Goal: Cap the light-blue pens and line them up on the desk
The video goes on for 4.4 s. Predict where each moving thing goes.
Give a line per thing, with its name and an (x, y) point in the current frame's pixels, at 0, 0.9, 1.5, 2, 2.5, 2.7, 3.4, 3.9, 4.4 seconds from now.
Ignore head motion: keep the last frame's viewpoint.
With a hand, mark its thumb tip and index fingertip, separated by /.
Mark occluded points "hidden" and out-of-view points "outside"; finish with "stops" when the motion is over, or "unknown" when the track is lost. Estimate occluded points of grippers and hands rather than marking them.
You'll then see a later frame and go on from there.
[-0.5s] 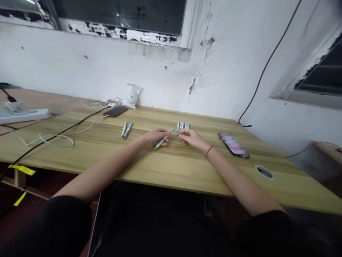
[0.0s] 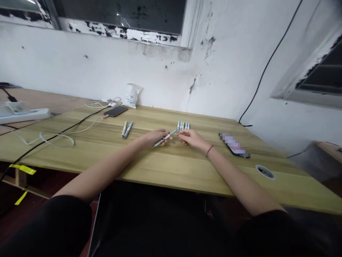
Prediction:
light-blue and white pen: (165, 138) (166, 139) (168, 138) (172, 138) (174, 137) stops
left hand: (171, 133)/(172, 136) (173, 135)/(171, 140) (178, 135)/(175, 138) (178, 135)/(172, 143) (177, 135)/(175, 140) (177, 134)/(176, 138) (177, 135)/(171, 141) stops
right hand: (178, 137)/(177, 137) (181, 131)/(181, 129) (179, 134)/(179, 132) (179, 134)/(178, 135) (179, 134)/(179, 136) (179, 135)/(180, 136) (179, 138)/(179, 135) (180, 136)/(178, 131) (182, 135)/(180, 138)

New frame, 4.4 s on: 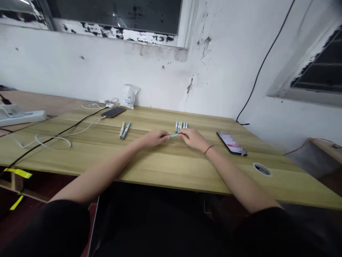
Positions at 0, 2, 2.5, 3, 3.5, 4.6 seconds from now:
light-blue and white pen: (171, 136) (190, 129) (188, 127) stops
blue pen with white band: (126, 131) hidden (131, 124) (161, 126) (168, 130) (170, 132)
left hand: (170, 138)/(167, 142) (135, 127)/(131, 126) (133, 125)/(131, 123) (159, 118)/(158, 117) (162, 126)/(163, 123) (169, 133)/(170, 132)
right hand: (180, 135)/(178, 138) (188, 133)/(191, 137) (188, 133)/(190, 136) (171, 137)/(168, 140) (177, 138)/(177, 142) (179, 129)/(180, 136)

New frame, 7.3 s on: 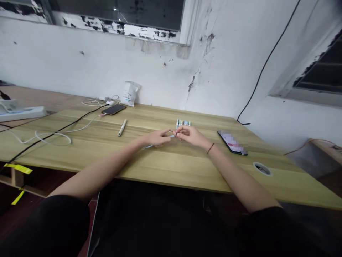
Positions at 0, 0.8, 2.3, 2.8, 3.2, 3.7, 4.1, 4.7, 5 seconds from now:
left hand: (174, 140)/(176, 136) (173, 136)/(172, 135) (172, 134)/(169, 136) (173, 137)/(172, 135) (173, 136)/(170, 134) (173, 135)/(170, 137) (173, 135)/(173, 135) (174, 134)/(171, 139) (173, 133)/(174, 134)
right hand: (176, 135)/(177, 134) (176, 134)/(175, 135) (179, 140)/(178, 142) (182, 137)/(178, 139) (182, 134)/(177, 135) (181, 130)/(180, 130) (180, 131)/(180, 130) (179, 130)/(178, 130) (178, 131)/(177, 130)

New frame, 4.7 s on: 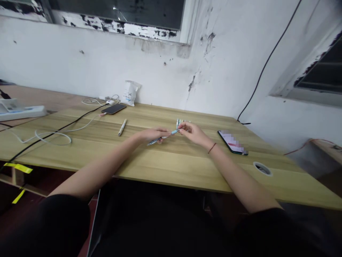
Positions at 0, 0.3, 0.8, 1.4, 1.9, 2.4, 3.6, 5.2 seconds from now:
blue pen with white band: (164, 138) (164, 137) (163, 138) (164, 137) (164, 137) (164, 137) (168, 130) (194, 127)
left hand: (174, 134)/(171, 138) (173, 133)/(173, 134) (174, 135)/(171, 136) (173, 133)/(171, 138) (173, 133)/(170, 138) (173, 133)/(174, 133) (164, 133)/(163, 136) (132, 123)/(130, 121)
right hand: (179, 130)/(178, 130) (178, 131)/(177, 129) (178, 132)/(176, 132) (178, 131)/(177, 133) (178, 132)/(178, 132) (178, 134)/(177, 133) (181, 129)/(180, 131) (193, 131)/(195, 135)

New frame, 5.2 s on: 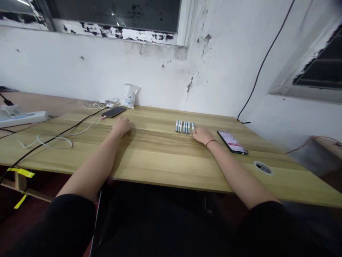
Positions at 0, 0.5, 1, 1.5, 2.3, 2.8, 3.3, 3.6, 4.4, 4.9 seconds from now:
cream-colored pen: hidden (132, 130) (163, 122) (171, 126) (173, 129) (172, 127) (172, 131) (173, 133) (171, 136) (172, 137)
left hand: (132, 125)/(130, 124) (138, 119)/(139, 113) (158, 117)/(155, 113) (165, 126)/(164, 124) (165, 129)/(164, 130) (163, 125)/(164, 127) (164, 129)/(164, 132) (170, 137)/(173, 133) (177, 138)/(178, 134) (175, 135)/(174, 140)
right hand: (192, 131)/(195, 135) (191, 130)/(193, 136) (171, 132)/(170, 136) (182, 134)/(181, 138) (187, 131)/(185, 135) (182, 134)/(181, 137) (186, 131)/(184, 135) (180, 135)/(179, 136) (179, 132)/(180, 136) (178, 135)/(179, 137)

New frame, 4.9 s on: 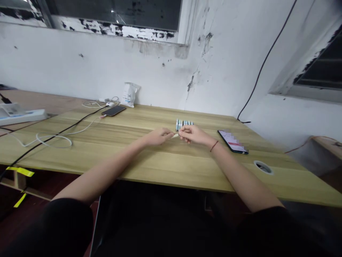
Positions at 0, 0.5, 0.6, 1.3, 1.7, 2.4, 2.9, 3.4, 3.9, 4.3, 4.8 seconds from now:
cream-colored pen: (173, 136) (172, 137) (172, 137) (164, 139) (165, 139) stops
left hand: (176, 135)/(175, 139) (177, 137)/(178, 133) (175, 137)/(178, 135) (173, 138)/(175, 135) (173, 136)/(174, 135) (173, 137)/(175, 133) (173, 135)/(173, 136) stops
right hand: (178, 134)/(180, 136) (181, 135)/(180, 133) (181, 134)/(180, 133) (180, 130)/(180, 131) (185, 139)/(185, 139) (184, 141)/(183, 141) (185, 140)/(184, 142) (183, 140)/(184, 142) (186, 131)/(185, 131) (183, 129)/(181, 128) (182, 130)/(181, 128)

